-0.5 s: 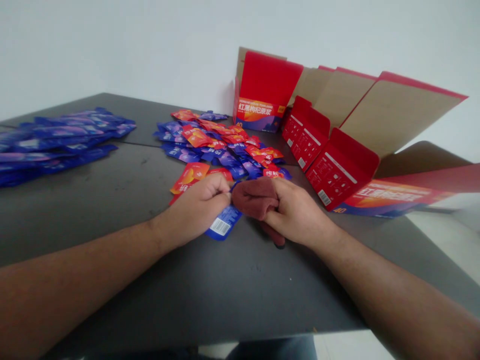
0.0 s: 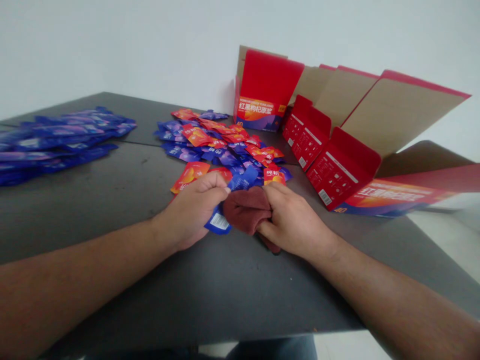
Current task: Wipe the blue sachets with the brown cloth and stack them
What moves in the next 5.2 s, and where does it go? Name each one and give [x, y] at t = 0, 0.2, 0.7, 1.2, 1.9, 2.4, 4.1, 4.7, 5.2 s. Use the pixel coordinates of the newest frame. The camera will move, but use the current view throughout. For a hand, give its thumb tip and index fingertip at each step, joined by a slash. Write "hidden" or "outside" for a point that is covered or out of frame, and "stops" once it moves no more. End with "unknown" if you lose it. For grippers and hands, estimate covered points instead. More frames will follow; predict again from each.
brown cloth: [247, 210] [240, 222] [237, 224] [226, 249] [228, 246] [242, 222] [256, 198] [262, 192] [265, 190]
blue sachet: [227, 202] [234, 193] [236, 192] [234, 196] [233, 194] [231, 193] [230, 212] stops
left hand: [234, 194]/[226, 195] [235, 191]/[225, 194] [235, 192]/[227, 195] [236, 191]/[228, 195] [233, 186]/[224, 191] [232, 186]/[223, 187] [241, 196]/[234, 196] [242, 201]/[234, 199] [240, 201]/[232, 200]
right hand: [260, 218]/[257, 211] [256, 223]/[251, 215] [248, 227]/[245, 218] [239, 240]/[234, 229] [241, 238]/[236, 226] [252, 224]/[249, 216] [263, 208]/[261, 200] [266, 199]/[258, 183] [264, 198]/[255, 181]

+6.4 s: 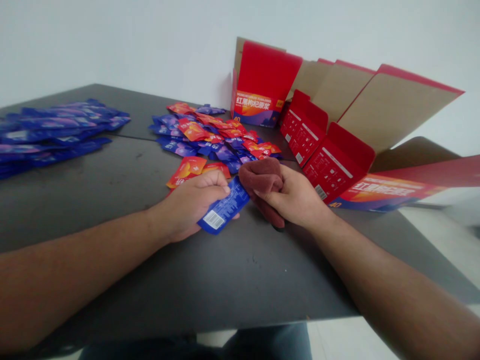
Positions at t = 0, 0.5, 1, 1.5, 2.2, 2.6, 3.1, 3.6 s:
brown cloth: [261, 180] [252, 191] [241, 203] [216, 238] [244, 196] [235, 207] [257, 182] [229, 219]
blue sachet: [226, 205] [223, 209] [214, 215] [216, 213] [218, 210] [213, 215] [225, 202] [227, 191]
right hand: [258, 192]/[250, 176] [256, 198]/[245, 182] [249, 214]/[248, 208] [233, 233]/[230, 222] [250, 210]/[251, 203] [243, 218]/[242, 210] [260, 196]/[258, 185] [242, 220]/[238, 209]

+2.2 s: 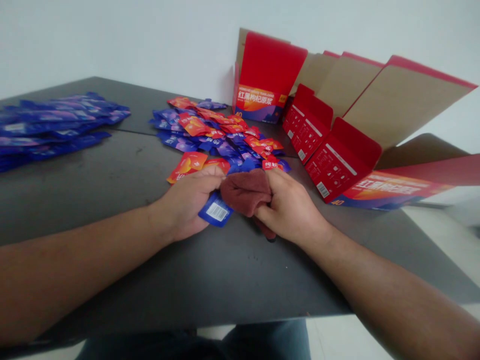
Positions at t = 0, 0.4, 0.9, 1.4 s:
brown cloth: [246, 192] [237, 203] [259, 178] [231, 215]
blue sachet: [219, 206] [215, 211] [227, 198] [229, 187]
right hand: [252, 206]/[253, 199] [245, 214]/[244, 206] [262, 193]/[260, 181] [244, 216]/[240, 205]

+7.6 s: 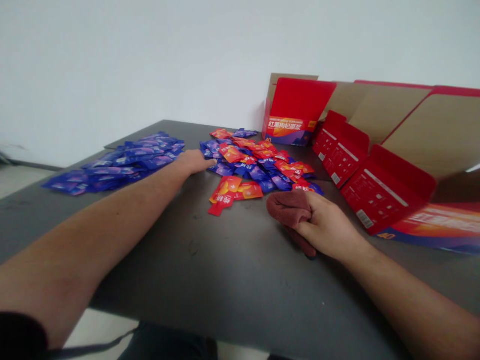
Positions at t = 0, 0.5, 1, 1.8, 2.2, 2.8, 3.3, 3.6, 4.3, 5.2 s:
brown cloth: [289, 210] [289, 211] [299, 227] [284, 219] [293, 211] [275, 233] [275, 231] [278, 224] [279, 222] [275, 230]
blue sachet: [219, 168] [215, 163] [255, 205] [259, 217] [260, 225] [258, 234] [255, 238] [257, 236] [255, 238] [254, 240]
left hand: [216, 163]/[205, 165] [209, 153]/[206, 158] [247, 173]/[244, 171] [253, 200]/[249, 207] [254, 207]/[247, 211] [256, 211]/[250, 214] [258, 214]/[252, 216] stops
right hand: [294, 218]/[289, 209] [295, 220]/[289, 212] [284, 231]/[281, 227] [272, 216]/[271, 212] [288, 219]/[290, 214] [285, 234]/[280, 229] [286, 234]/[282, 230] [286, 230]/[284, 225] [287, 229]/[287, 226] [289, 232]/[287, 228]

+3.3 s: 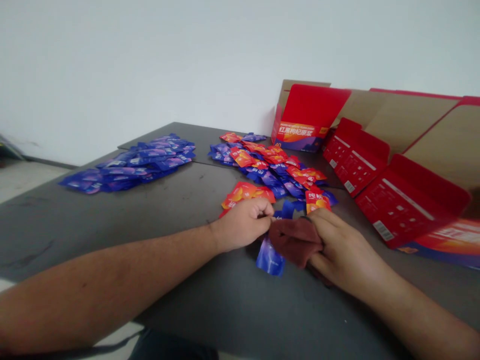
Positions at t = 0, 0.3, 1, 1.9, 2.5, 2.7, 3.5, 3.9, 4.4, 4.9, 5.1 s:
brown cloth: [295, 240] [298, 232] [299, 231] [295, 239] [294, 242] [300, 230] [296, 234] [294, 239] [292, 243] [298, 231] [293, 243]
right hand: [307, 243]/[304, 239] [306, 239]/[305, 235] [308, 239]/[308, 235] [310, 242]/[308, 238] [309, 244]/[306, 239] [312, 239]/[312, 234] [310, 243]/[309, 238] [309, 244]/[308, 240] [308, 245]/[306, 240] [311, 241]/[310, 235] [307, 246]/[307, 242]

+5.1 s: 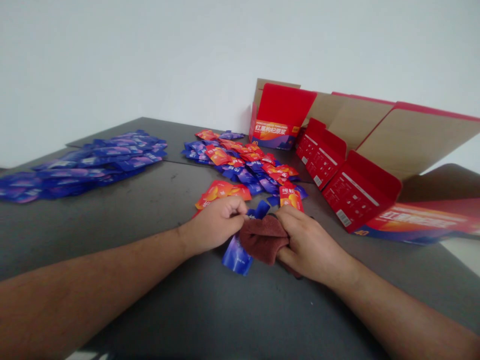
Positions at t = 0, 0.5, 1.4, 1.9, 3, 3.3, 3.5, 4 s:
brown cloth: [263, 238] [269, 225] [262, 241] [269, 224] [274, 215] [271, 221] [266, 233] [268, 228]
right hand: [277, 239]/[275, 236] [281, 233]/[280, 228] [275, 241]/[273, 236] [278, 231]/[278, 225] [279, 225]/[278, 218] [280, 231]/[277, 224] [278, 236]/[276, 230] [279, 234]/[276, 230]

